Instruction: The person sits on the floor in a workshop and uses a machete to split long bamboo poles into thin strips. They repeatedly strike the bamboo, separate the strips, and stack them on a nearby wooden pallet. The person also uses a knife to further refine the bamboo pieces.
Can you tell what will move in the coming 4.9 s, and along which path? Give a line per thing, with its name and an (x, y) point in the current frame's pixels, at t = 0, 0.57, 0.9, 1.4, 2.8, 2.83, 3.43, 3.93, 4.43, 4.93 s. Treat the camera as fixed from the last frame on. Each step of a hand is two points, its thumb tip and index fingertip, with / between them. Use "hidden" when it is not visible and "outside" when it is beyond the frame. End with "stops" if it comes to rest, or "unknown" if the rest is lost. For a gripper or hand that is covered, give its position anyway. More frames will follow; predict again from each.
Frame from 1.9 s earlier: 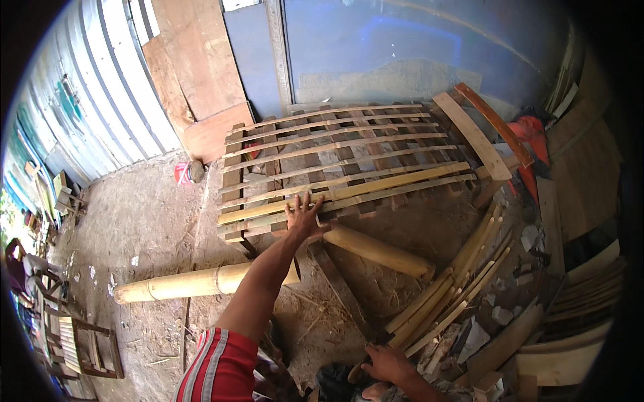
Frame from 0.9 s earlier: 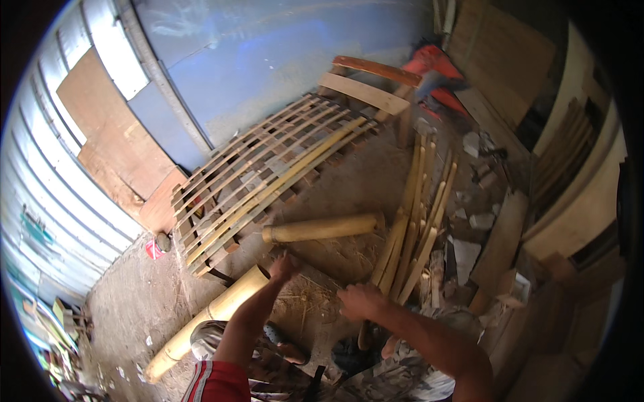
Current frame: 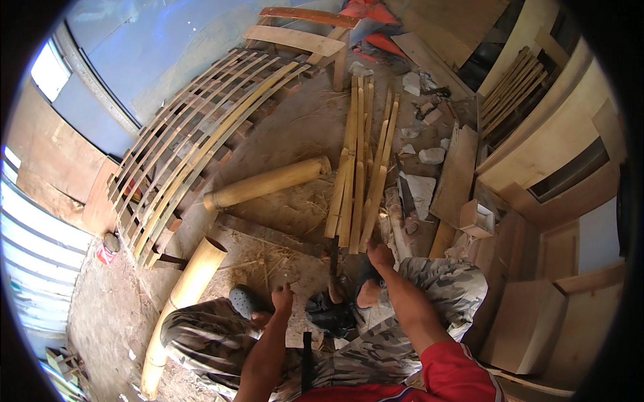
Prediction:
split bamboo strip: (345, 154) (345, 154) (345, 154) (341, 161) (317, 198) (312, 199) (282, 181) (246, 165) (230, 184) (217, 196)
machete: (333, 264) (333, 264) (333, 264) (333, 264) (333, 264) (333, 264) (331, 262) (332, 257) (317, 274) (285, 275)
left hand: (287, 283)/(289, 289) (292, 297)/(292, 300) (297, 296)/(297, 300) (309, 278)/(310, 283) (313, 286)/(310, 281) (311, 286)/(309, 283) (247, 266)/(241, 267) (144, 232)/(149, 228) (130, 254)/(145, 245) (127, 278)/(126, 244)
right hand: (368, 242)/(374, 256) (343, 243)/(348, 245) (338, 240)/(342, 242) (325, 251)/(330, 255) (343, 289)/(352, 286) (339, 289)/(348, 286) (327, 281)/(336, 272) (334, 275)/(346, 272) (329, 276)/(336, 280) (319, 278)/(323, 287)

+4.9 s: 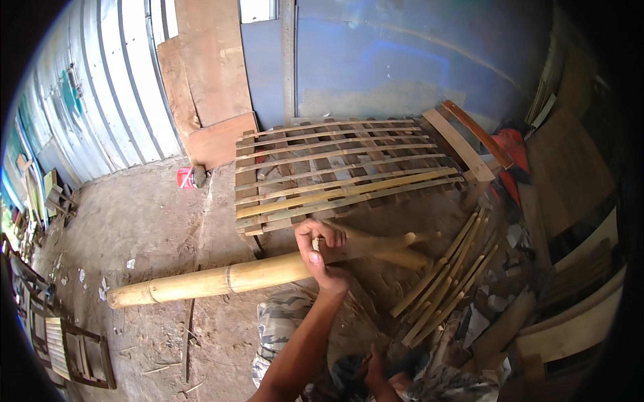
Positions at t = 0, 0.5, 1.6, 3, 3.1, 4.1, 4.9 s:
split bamboo strip: (387, 242) (391, 248) (410, 255) (392, 257) (398, 251) (367, 277) (325, 269)
machete: (379, 330) (403, 269) (402, 259) (392, 259) (393, 257) (374, 284) (345, 279)
left hand: (307, 253)/(316, 223) (344, 242)/(337, 238) (309, 252)/(316, 254) (262, 243)/(283, 237) (265, 230)/(290, 218) (124, 236)/(192, 177) (256, 236)/(264, 243)
right hand: (373, 345)/(370, 354) (392, 312)/(397, 309) (380, 303)/(387, 299) (377, 302)/(383, 304) (377, 298)/(381, 304) (349, 328)/(354, 327) (340, 321)/(348, 321)

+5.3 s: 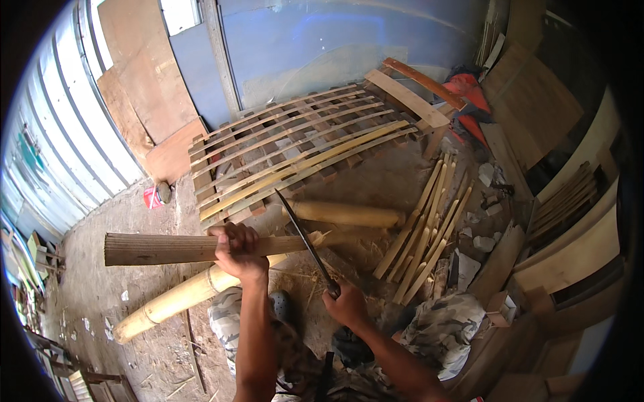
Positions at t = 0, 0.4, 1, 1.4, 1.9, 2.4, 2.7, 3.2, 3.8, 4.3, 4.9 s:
split bamboo strip: (286, 244) (306, 213) (321, 214) (300, 232) (309, 234) (305, 233) (306, 233) (306, 235) (309, 230) (307, 232) (302, 232)
machete: (309, 245) (319, 220) (331, 216) (301, 236) (309, 246) (312, 241) (308, 243) (322, 238) (308, 247) (320, 242) (304, 244)
left hand: (218, 232)/(225, 236) (232, 186)/(239, 187) (251, 204)/(259, 196) (217, 232)/(227, 232) (224, 239)/(230, 240) (219, 236)/(224, 239) (215, 237)/(222, 241) (220, 237)/(226, 239) stops
right hand: (325, 291)/(332, 292) (331, 270)/(336, 269) (340, 262)/(347, 261) (323, 281)/(331, 280) (332, 285)/(340, 283) (334, 284)/(343, 281) (333, 286)/(341, 281) (338, 281)/(347, 277) (339, 284)/(346, 278) (340, 282)/(350, 275) (331, 288)/(339, 284)

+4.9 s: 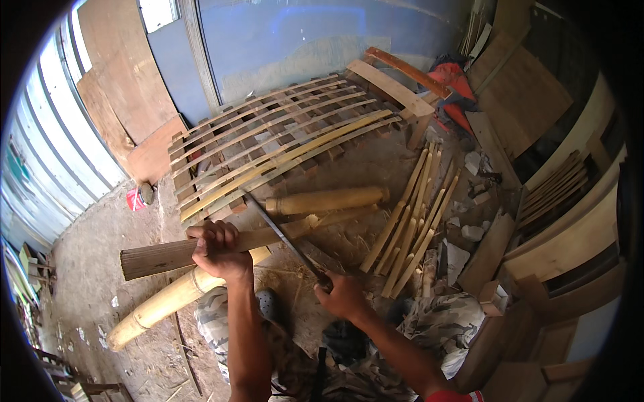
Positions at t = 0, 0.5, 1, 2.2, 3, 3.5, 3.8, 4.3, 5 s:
split bamboo strip: (283, 231) (294, 234) (294, 234) (287, 240) (292, 240) (294, 241) (293, 238) (294, 233) (300, 233)
machete: (288, 241) (292, 243) (312, 221) (314, 227) (279, 249) (290, 251) (327, 223) (312, 231) (338, 221)
left hand: (200, 238)/(208, 240) (210, 249)/(216, 247) (204, 253)/(216, 243) (167, 252)/(212, 269) (179, 238)/(209, 270) (176, 237)/(209, 267) (183, 235)/(218, 264) (182, 231)/(215, 256) (192, 232)/(224, 259)
right hand: (318, 287)/(326, 282) (325, 282)/(334, 276) (326, 274)/(335, 276) (334, 272)/(340, 271) (321, 280)/(330, 273) (327, 278)/(335, 274) (330, 274)/(335, 277) (335, 274)/(343, 267) (356, 264)/(365, 258)

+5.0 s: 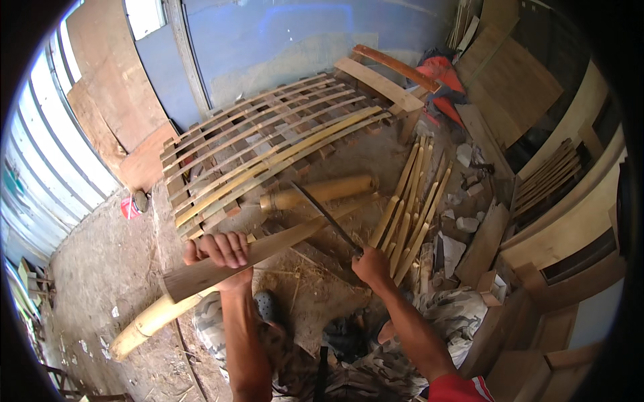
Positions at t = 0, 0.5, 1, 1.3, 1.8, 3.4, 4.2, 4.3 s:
split bamboo strip: (292, 235) (296, 239) (295, 234) (293, 234) (293, 235) (330, 116) stops
machete: (330, 221) (332, 223) (330, 219) (325, 222) (329, 223) (344, 161) (348, 175) (347, 175)
left hand: (187, 240)/(219, 265) (190, 242)/(225, 265) (193, 238)/(226, 261) (188, 238)/(220, 262) (191, 243)/(225, 266) outside outside outside
right hand: (351, 263)/(360, 256) (351, 265)/(358, 260) (349, 258)/(359, 257) (337, 265)/(352, 262) (348, 266)/(357, 260) (344, 215)/(352, 227) (342, 225)/(355, 237) (341, 225)/(354, 237)

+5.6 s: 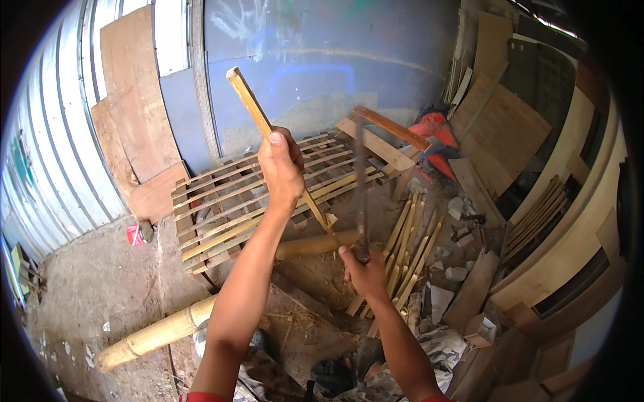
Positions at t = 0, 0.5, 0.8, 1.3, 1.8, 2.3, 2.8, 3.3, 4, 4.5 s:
split bamboo strip: (312, 205) (317, 197) (322, 199) (308, 202) (310, 209) (312, 209) (309, 218) (319, 234) (314, 263) (325, 266)
machete: (361, 196) (339, 214) (342, 239) (336, 218) (334, 230) (356, 205) (339, 213) (345, 245) (294, 266) (336, 257)
left hand: (270, 131)/(293, 142) (275, 128)/(296, 137) (274, 128)/(300, 140) (248, 135)/(280, 142) (250, 158)/(282, 155) (256, 154)/(285, 155) (245, 184)/(276, 173) (258, 239)/(289, 210) (216, 261)/(256, 281) (219, 257)/(262, 283)
right hand: (340, 254)/(344, 269) (333, 262)/(341, 274) (339, 262)/(347, 272) (332, 264)/(342, 278) (331, 273)/(342, 285) (339, 257)/(348, 271) (333, 264)/(342, 276) (342, 283)/(350, 294) (323, 306)/(332, 306) (333, 303)/(341, 319)

